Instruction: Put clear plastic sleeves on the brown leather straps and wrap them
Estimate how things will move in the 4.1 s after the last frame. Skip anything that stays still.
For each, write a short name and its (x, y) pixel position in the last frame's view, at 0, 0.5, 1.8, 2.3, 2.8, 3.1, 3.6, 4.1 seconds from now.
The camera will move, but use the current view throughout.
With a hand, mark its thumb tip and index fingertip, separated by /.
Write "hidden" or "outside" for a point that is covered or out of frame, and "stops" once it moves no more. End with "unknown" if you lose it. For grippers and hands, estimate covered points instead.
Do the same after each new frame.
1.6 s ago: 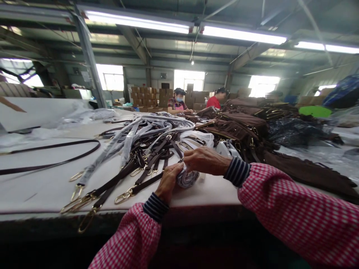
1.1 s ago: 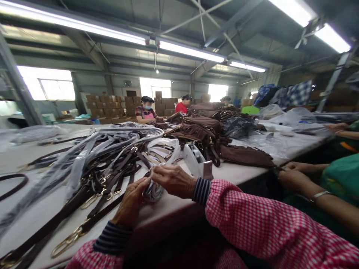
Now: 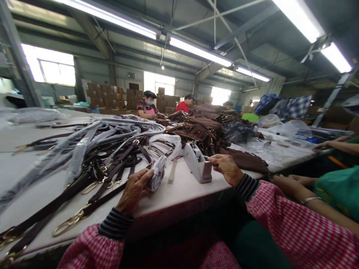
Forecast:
brown strap in clear plastic sleeve: (157, 173) (155, 173) (150, 175) (152, 177) (154, 184) (156, 187) (155, 188) (129, 92)
left hand: (155, 170)/(156, 179) (154, 168)/(154, 176) (147, 167)/(152, 174) (149, 167)/(152, 172) (150, 168)/(153, 175) (148, 179)/(156, 174) (139, 164)/(148, 179) (130, 161)/(143, 177)
right hand: (209, 159)/(211, 161) (211, 175)/(217, 178) (148, 166)/(157, 173) (152, 170)/(156, 179) (155, 171)/(156, 175) (155, 175)/(152, 178) (155, 173)/(153, 178) (142, 124)/(136, 118)

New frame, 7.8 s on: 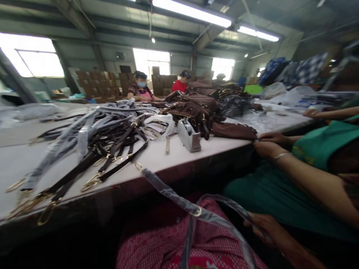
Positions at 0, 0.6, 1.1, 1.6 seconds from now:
brown strap in clear plastic sleeve: (205, 214) (221, 193) (196, 179) (189, 187)
right hand: (246, 209)/(245, 226) (237, 191)/(234, 194) (197, 184)/(196, 182) (190, 184)/(188, 184)

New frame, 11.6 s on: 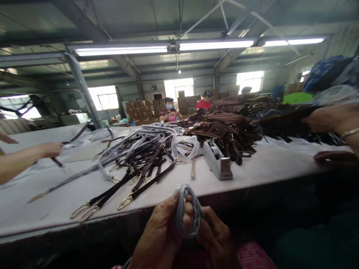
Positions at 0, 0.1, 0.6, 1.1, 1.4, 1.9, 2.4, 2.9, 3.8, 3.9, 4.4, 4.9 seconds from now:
brown strap in clear plastic sleeve: (188, 211) (186, 203) (188, 211) (193, 232) (189, 216) (182, 199) (180, 199) (173, 181) (175, 185) stops
left hand: (184, 194)/(190, 196) (180, 187)/(187, 188) (199, 232)/(198, 221) (201, 230)/(193, 251) (187, 195)/(193, 222) (172, 177)/(177, 199) (174, 174)/(182, 188) (178, 190)/(179, 182) (174, 192)/(177, 188) (171, 193)/(174, 189) (177, 190)/(177, 189) (174, 192)/(172, 191)
right hand: (199, 222)/(194, 225) (195, 232)/(193, 226) (208, 244)/(203, 230) (199, 221)/(207, 233) (203, 199)/(196, 209) (182, 197)/(184, 199) (185, 194)/(187, 195) (180, 188)/(177, 179) (180, 194)/(176, 185) (181, 193)/(177, 185) (182, 188)/(175, 184) (184, 191)/(177, 180)

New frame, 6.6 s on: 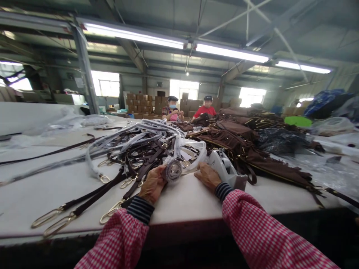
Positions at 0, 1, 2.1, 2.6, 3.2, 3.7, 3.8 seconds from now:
beige paper strip: (191, 171) (187, 173) (177, 175) (184, 182) (188, 180) (189, 182) (191, 179)
left hand: (169, 164)/(171, 163) (168, 164)/(170, 160) (165, 164)/(168, 164) (166, 164)/(168, 165) (168, 164)/(172, 163) (170, 165)/(170, 168) (172, 166)/(170, 170)
right hand: (197, 173)/(195, 170) (193, 176)/(190, 171) (177, 174)/(170, 172) (179, 178)/(178, 176) (183, 178)/(188, 179) (184, 178)/(188, 178) (185, 177)/(190, 178)

